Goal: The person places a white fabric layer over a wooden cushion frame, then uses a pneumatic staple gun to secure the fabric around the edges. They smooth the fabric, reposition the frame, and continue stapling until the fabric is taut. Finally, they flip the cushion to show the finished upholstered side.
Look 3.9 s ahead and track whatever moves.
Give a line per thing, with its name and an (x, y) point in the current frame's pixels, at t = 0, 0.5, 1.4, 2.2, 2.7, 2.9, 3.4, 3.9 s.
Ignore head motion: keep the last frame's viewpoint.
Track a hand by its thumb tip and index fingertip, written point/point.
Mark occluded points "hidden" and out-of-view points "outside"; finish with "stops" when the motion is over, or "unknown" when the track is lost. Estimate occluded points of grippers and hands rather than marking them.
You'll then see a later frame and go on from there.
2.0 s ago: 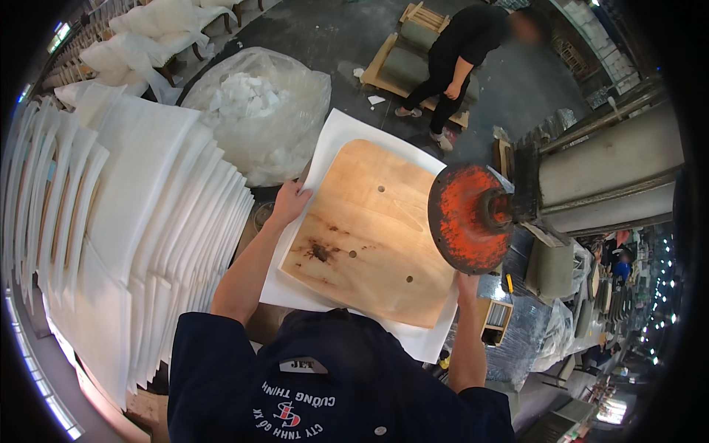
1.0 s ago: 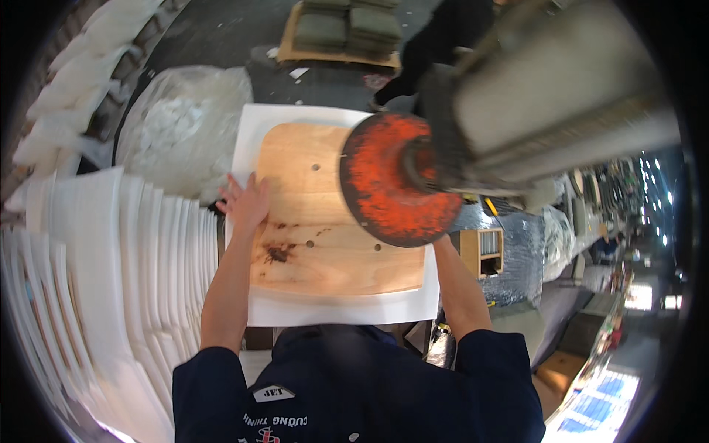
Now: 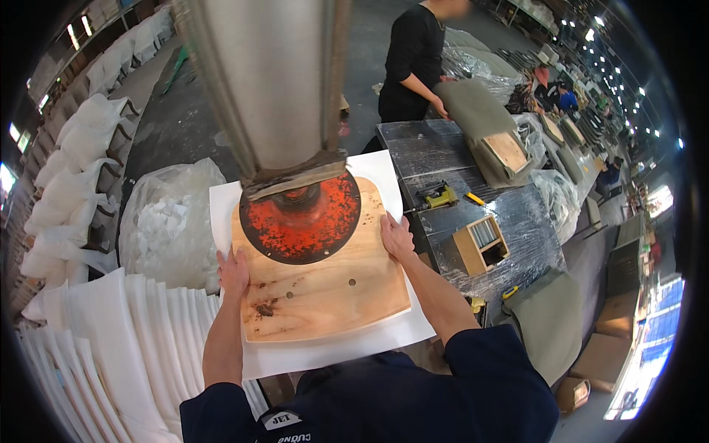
left hand: (242, 253)/(230, 248) (240, 255)/(231, 250) (243, 248)/(229, 242) (246, 256)/(227, 243) (250, 260)/(236, 245) (250, 260)/(236, 244) (256, 263)/(243, 247) (288, 302)/(279, 277)
right hand: (383, 219)/(388, 213) (383, 221)/(388, 216) (389, 217)/(394, 211) (386, 219)/(399, 204) (385, 227)/(392, 209) (385, 227)/(391, 209) (392, 230)/(396, 218) (368, 291)/(368, 270)

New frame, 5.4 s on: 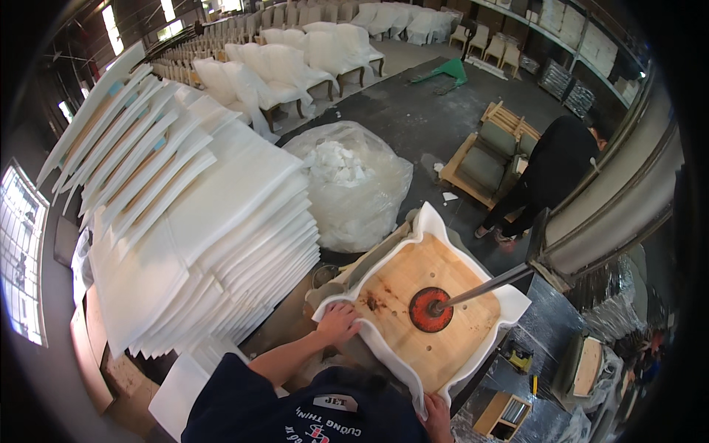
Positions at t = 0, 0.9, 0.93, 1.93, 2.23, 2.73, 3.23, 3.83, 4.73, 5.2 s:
white padding scrap: hidden hidden hidden (392, 393) (400, 400) (400, 397) (405, 357) (355, 307) (348, 308) (345, 311)
left hand: (360, 327)/(360, 317) (362, 310)/(360, 304) (362, 312)/(359, 305) (324, 304)/(336, 302) (332, 305)/(337, 305) (310, 302)/(313, 302) (353, 279)/(355, 268) (352, 287)/(354, 271) stops
right hand: (417, 411)/(425, 397) (425, 404)/(424, 401) (425, 406)/(425, 404) (392, 397)/(394, 393) (397, 401)/(400, 397) (398, 400)/(401, 397) (392, 346)/(395, 349) (343, 309)/(351, 310) (345, 317)/(352, 312) (340, 317)/(348, 313)

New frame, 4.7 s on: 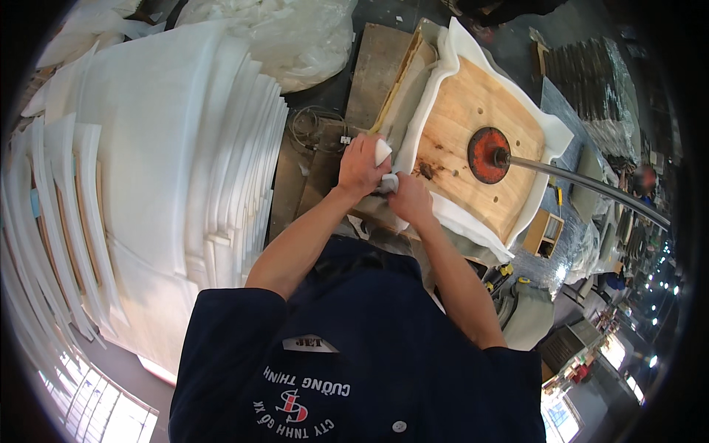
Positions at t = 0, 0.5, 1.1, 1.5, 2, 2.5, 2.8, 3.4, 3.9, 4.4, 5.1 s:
wooden seat board with white padding: (476, 153) (476, 154) (481, 155) (481, 155) (481, 155) (481, 155) (478, 148) (477, 151) (470, 150) (437, 140) (453, 144)
white padding scrap: (389, 183) (391, 193) (408, 185) (394, 163) outside hidden hidden hidden hidden hidden hidden
white padding scrap: (382, 151) (381, 153) (364, 152) (388, 164) outside hidden hidden hidden hidden hidden hidden
left hand: (387, 160)/(382, 140) (386, 160)/(381, 139) (376, 158)/(371, 141) (403, 180)/(398, 147) outside (399, 109)/(402, 98) (403, 116)/(403, 105) (407, 124)/(401, 125) (403, 122)/(394, 114) (391, 37)/(379, 9) (419, 41)/(410, 31)
right hand: (392, 197)/(394, 185) (391, 204)/(395, 192) (389, 196)/(389, 188) (418, 160)/(403, 140) (448, 209)/(444, 196) (534, 194)/(536, 187) (554, 143)/(561, 144) (532, 131)/(532, 125) (527, 137)/(522, 132) (500, 188)/(499, 183) (504, 191)/(503, 187)

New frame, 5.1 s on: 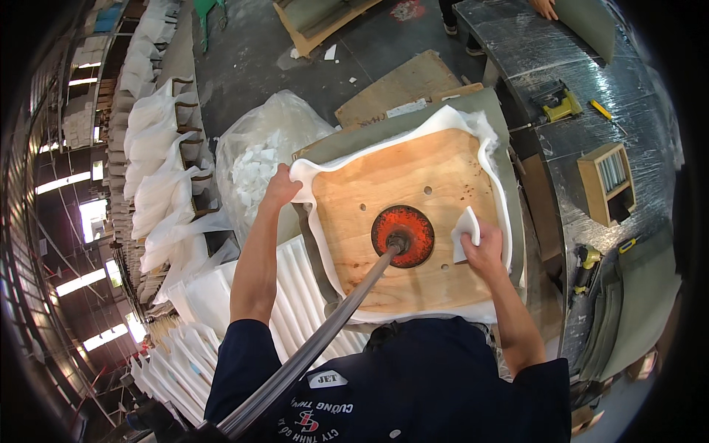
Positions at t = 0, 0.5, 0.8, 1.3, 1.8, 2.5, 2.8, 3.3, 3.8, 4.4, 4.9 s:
white padding scrap: (465, 231) (467, 232) (470, 230) (465, 232) (468, 230) (459, 117) (456, 209) (410, 292) (372, 294) (185, 214) hidden
white padding scrap: hidden hidden (258, 173) (311, 170) (292, 172) (306, 173) (283, 219) (383, 286) (365, 295) (185, 214) hidden
left hand: (298, 182)/(292, 176) (303, 180)/(299, 167) (267, 186)/(270, 173) (307, 176)/(308, 167) (291, 185)/(294, 169) (302, 179)/(301, 173) (287, 216)/(292, 211) (383, 295)/(383, 277) (370, 301)/(370, 278) (217, 234)/(221, 230) (388, 301)/(389, 289)
right hand: (466, 234)/(463, 230) (466, 235)/(464, 230) (470, 235)/(468, 230) (468, 235)/(464, 229) (467, 234)/(465, 226) (460, 130)/(459, 122) (454, 209)/(448, 192) (413, 297)/(414, 271) (384, 308)/(382, 273) (422, 310)/(425, 285) (462, 346)/(469, 330)

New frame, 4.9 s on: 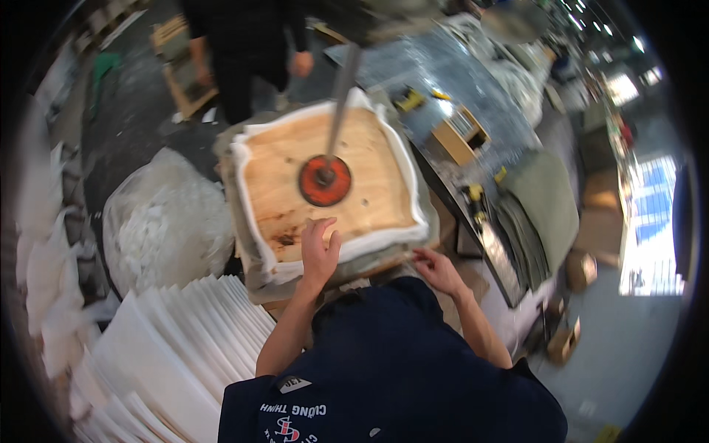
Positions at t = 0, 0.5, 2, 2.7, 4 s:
yellow pneumatic staple gun: (476, 202) (476, 202) (470, 227) (420, 341) (427, 311)
left hand: (337, 235)/(335, 221) (420, 233)/(415, 220) (409, 228)/(403, 226) (413, 226)/(407, 215) (439, 239)/(437, 231)
right hand: (419, 266)/(416, 253) (455, 268)/(452, 261) (458, 237)/(467, 226) (402, 329)/(403, 327) (410, 315)/(413, 310)

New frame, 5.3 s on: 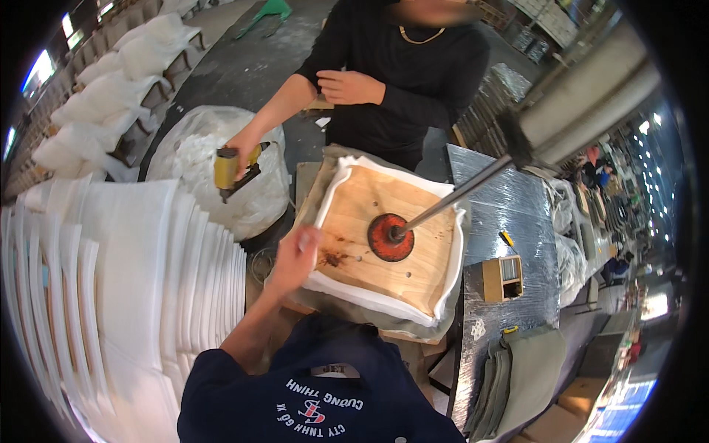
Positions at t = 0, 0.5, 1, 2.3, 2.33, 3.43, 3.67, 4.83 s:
wooden seat board with white padding: (388, 238) (388, 238) (388, 238) (397, 245) (396, 244) (408, 248) (445, 262) (433, 251)
yellow pneumatic staple gun: hidden hidden (387, 376) (377, 380) (380, 380) (439, 380) (437, 377) (423, 351)
left hand: (310, 236)/(314, 239) (153, 135)/(133, 120) (307, 288)/(293, 282) (427, 322)/(427, 314) (427, 320)/(425, 313) (422, 327)/(438, 323) (486, 307)/(484, 306) (441, 302)/(431, 299)
right hand: (393, 351)/(396, 348) (390, 357)/(394, 353) (376, 380)/(385, 374) (370, 392)/(389, 377) (373, 392)/(392, 377) (431, 374)/(431, 375) (426, 371)/(426, 372) (411, 348)/(419, 344)

